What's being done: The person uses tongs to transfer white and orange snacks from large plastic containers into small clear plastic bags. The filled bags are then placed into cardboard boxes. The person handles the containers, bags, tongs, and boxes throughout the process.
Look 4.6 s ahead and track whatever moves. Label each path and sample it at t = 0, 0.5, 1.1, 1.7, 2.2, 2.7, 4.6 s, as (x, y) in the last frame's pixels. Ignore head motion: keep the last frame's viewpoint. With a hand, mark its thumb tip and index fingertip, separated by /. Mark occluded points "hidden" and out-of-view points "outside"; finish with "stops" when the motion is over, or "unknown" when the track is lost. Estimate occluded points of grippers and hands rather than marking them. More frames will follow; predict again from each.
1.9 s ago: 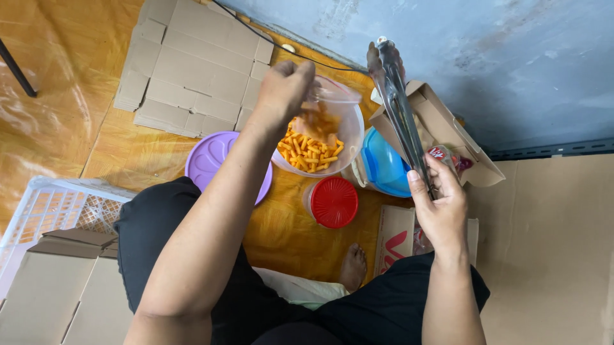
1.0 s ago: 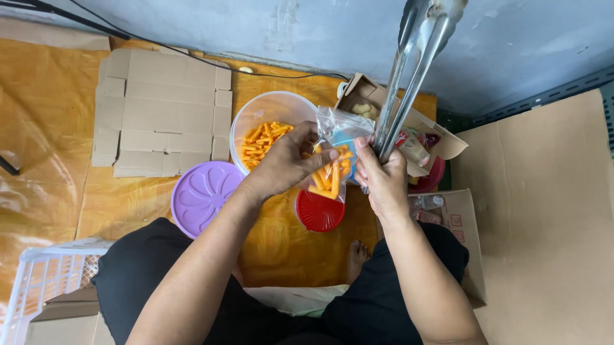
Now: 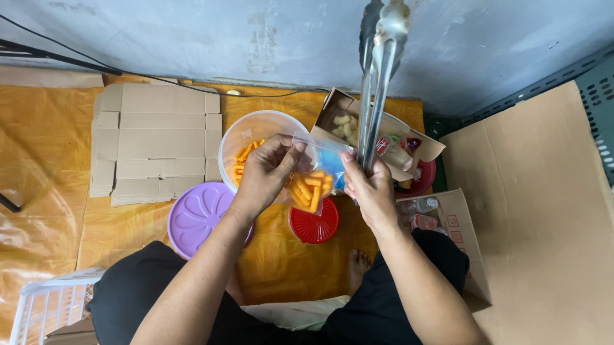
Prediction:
metal tongs: (376, 94) (344, 101) (352, 100) (539, 102) (540, 110) (539, 107) (491, 101)
clear bag of orange snacks: (315, 175) (309, 183) (354, 177) (369, 155) (391, 137) (394, 136) (374, 132)
left hand: (304, 146)/(306, 147) (297, 149)/(298, 154) (322, 171)/(322, 172) (325, 147)/(328, 152) (336, 140)/(339, 145) (354, 125)/(353, 129) (258, 240)/(247, 237)
right hand: (343, 154)/(343, 160) (334, 165)/(336, 169) (358, 160)/(361, 171) (467, 142)/(459, 136) (474, 148)/(465, 142) (469, 149)/(462, 143) (434, 139)/(428, 135)

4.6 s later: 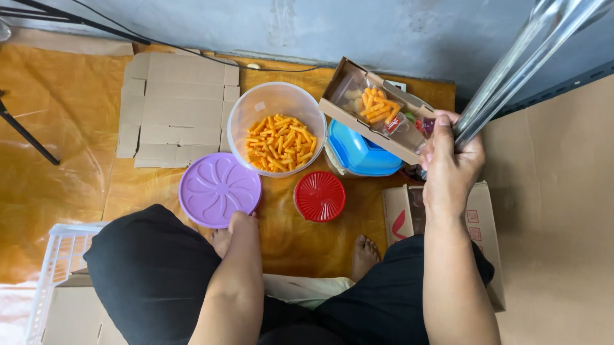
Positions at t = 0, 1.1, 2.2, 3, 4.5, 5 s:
metal tongs: (513, 75) (505, 68) (490, 120) (403, 66) outside outside
clear bag of orange snacks: (374, 105) (374, 105) (374, 105) (282, 100) (279, 131) hidden
small cardboard snack box: (380, 112) (381, 112) (391, 114) (294, 102) (271, 131) (286, 140)
round purple lid: (221, 190) (272, 129) (277, 139) stops
left hand: (267, 216)/(257, 213) (230, 146)/(225, 142) (339, 100)/(328, 70) (242, 111)/(233, 89) (280, 152)/(278, 140) unknown
right hand: (442, 118)/(436, 113) (435, 118)/(429, 115) (457, 135)/(448, 140) (371, 103)/(372, 109) outside/(543, 342) outside

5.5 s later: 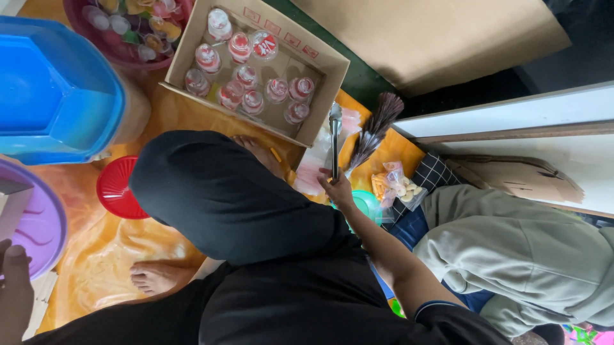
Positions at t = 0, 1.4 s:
left hand: (14, 248)/(11, 241) (51, 243)/(44, 235)

